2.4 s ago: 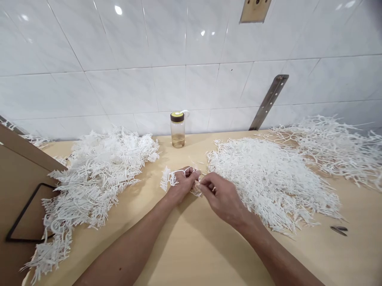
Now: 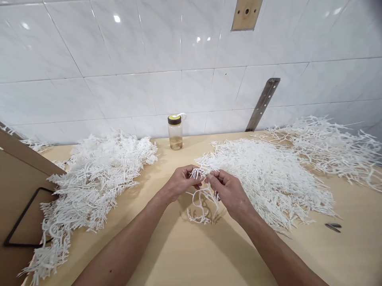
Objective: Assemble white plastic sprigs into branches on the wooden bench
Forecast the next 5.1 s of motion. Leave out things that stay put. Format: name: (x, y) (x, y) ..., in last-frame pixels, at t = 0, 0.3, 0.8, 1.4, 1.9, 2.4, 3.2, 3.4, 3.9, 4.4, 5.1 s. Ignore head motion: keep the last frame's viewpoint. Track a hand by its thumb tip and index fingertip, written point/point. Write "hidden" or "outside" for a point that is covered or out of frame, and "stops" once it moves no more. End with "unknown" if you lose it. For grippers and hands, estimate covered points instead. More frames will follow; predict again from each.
white plastic branch with sprigs: (202, 195) (203, 192) (204, 197) (205, 197) (203, 192) (203, 193) (203, 198) (203, 198) (203, 196) (204, 195) (209, 200)
left hand: (208, 180)/(204, 177) (198, 173)/(200, 172) (203, 176)/(193, 183) (207, 179)/(196, 184) (202, 175)/(196, 181) (204, 174)/(196, 183) (211, 181)/(197, 187) (211, 182)/(198, 187) (207, 178)/(198, 184) (205, 179)/(198, 184) (212, 180)/(198, 188)
right hand: (208, 175)/(208, 181) (210, 173)/(212, 181) (208, 176)/(207, 180) (209, 174)/(208, 179) (207, 176)/(206, 182) (206, 177)/(209, 180) (206, 176)/(208, 185) (205, 178)/(209, 184) (205, 178)/(207, 181) (208, 179)/(210, 183) (223, 168)/(222, 171)

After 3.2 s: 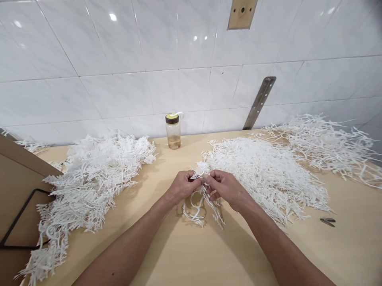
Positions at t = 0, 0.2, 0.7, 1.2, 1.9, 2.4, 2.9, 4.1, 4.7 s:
left hand: (209, 179)/(195, 186) (208, 180)/(196, 186) (205, 177)/(196, 182) (203, 177)/(196, 183) (209, 178)/(196, 187) (205, 176)/(194, 184) (205, 175)/(197, 183) (202, 173)/(191, 183) (201, 171)/(196, 181)
right hand: (204, 174)/(206, 183) (203, 176)/(207, 183) (203, 176)/(205, 180) (206, 177)/(208, 182) (221, 166)/(220, 169) (230, 163)/(227, 157) (207, 177)/(208, 181) (197, 187)/(196, 194) (219, 169)/(215, 166)

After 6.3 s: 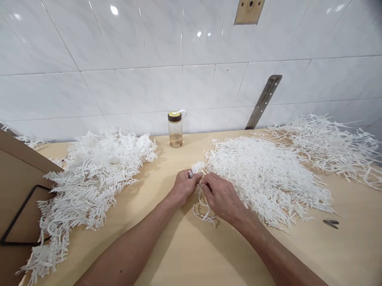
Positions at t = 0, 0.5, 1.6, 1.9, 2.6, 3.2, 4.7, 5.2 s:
white plastic branch with sprigs: (201, 191) (197, 186) (204, 190) (204, 191) (194, 176) (198, 184) (200, 182) (200, 179)
left hand: (206, 173)/(194, 182) (202, 171)/(192, 181) (205, 172)/(196, 182) (206, 172)/(196, 182) (199, 165)/(192, 175) (200, 167)/(195, 176) (199, 166)/(194, 171) (194, 165)/(190, 164)
right hand: (206, 184)/(206, 191) (200, 187)/(201, 194) (204, 180)/(205, 188) (205, 182)/(204, 187) (193, 192)/(192, 200) (203, 180)/(204, 185) (241, 161)/(241, 155) (216, 174)/(212, 171)

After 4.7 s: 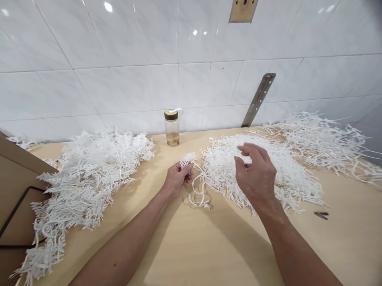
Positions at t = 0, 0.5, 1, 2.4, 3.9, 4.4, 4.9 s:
white plastic branch with sprigs: (196, 180) (196, 176) (192, 180) (183, 189) stops
left hand: (195, 164)/(191, 168) (190, 162)/(186, 162) (189, 161)/(185, 162) (190, 160)/(186, 167) (197, 167)/(193, 172) (194, 163)/(188, 173) (195, 166)/(191, 171)
right hand: (235, 157)/(235, 151) (212, 171)/(207, 167) (202, 179)/(197, 178) (210, 174)/(201, 162) (198, 163)/(199, 163) (196, 164)/(197, 164) (195, 164)/(194, 168)

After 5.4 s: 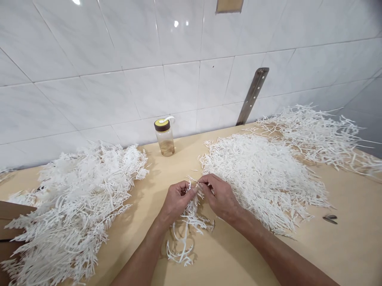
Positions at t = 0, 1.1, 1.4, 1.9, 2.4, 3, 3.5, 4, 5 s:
right hand: (202, 184)/(199, 186) (200, 186)/(198, 191) (201, 187)/(197, 189) (202, 187)/(201, 190) (213, 177)/(210, 175) (202, 189)/(199, 191) (204, 187)/(204, 191) (210, 177)/(209, 178) (201, 190)/(200, 196)

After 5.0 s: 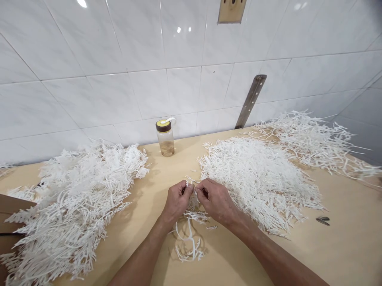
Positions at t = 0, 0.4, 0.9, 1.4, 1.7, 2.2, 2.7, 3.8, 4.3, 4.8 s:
left hand: (194, 185)/(185, 195) (192, 181)/(184, 192) (193, 182)/(187, 194) (195, 184)/(189, 196) (197, 186)/(190, 195) (196, 186)/(187, 196) (192, 181)/(188, 192) (195, 184)/(191, 191) stops
right hand: (199, 189)/(199, 195) (195, 193)/(194, 201) (202, 184)/(200, 185) (199, 190)/(197, 194) (200, 190)/(199, 196) (199, 191)/(202, 200) (208, 182)/(207, 188) (198, 190)/(199, 199) (209, 181)/(208, 187) (202, 186)/(203, 185)

